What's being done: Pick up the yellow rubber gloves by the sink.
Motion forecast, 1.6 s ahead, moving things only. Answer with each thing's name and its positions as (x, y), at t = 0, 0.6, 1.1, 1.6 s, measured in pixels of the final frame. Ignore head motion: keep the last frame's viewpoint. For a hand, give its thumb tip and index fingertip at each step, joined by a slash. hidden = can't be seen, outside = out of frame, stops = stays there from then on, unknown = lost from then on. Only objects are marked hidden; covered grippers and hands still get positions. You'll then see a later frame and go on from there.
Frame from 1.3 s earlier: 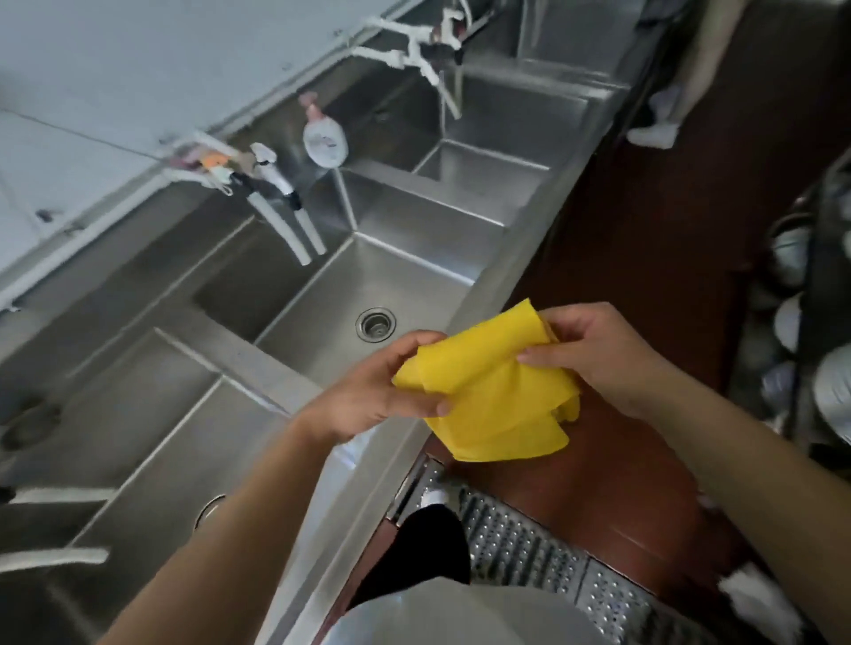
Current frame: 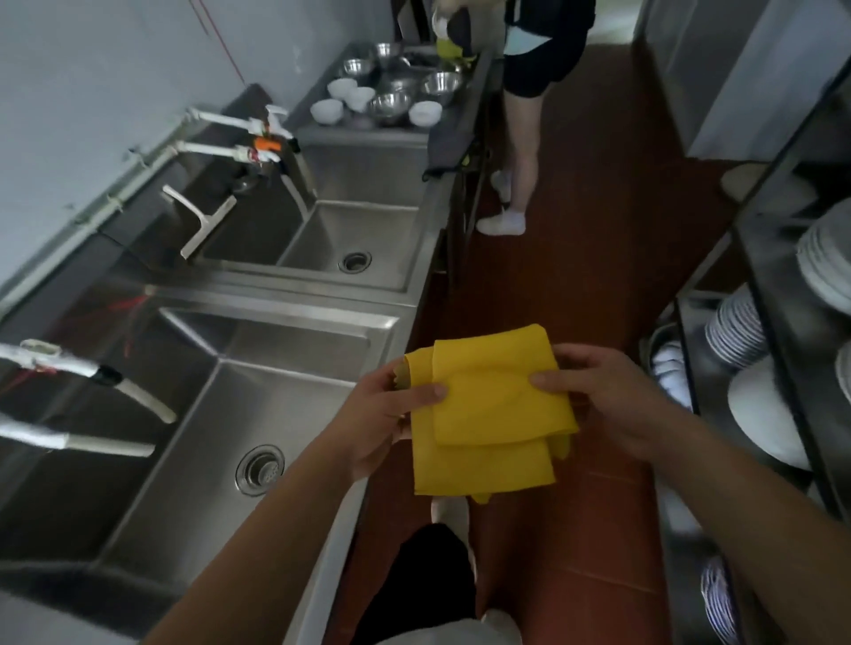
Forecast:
folded yellow rubber gloves: (488, 412) (498, 176) (492, 120) (452, 126)
left hand: (447, 389)/(444, 360) (471, 164)/(468, 163) (471, 115)/(462, 120) (439, 128)/(431, 137)
right hand: (532, 379)/(526, 348) (523, 151)/(520, 148) (502, 102)/(491, 100) (447, 108)/(437, 110)

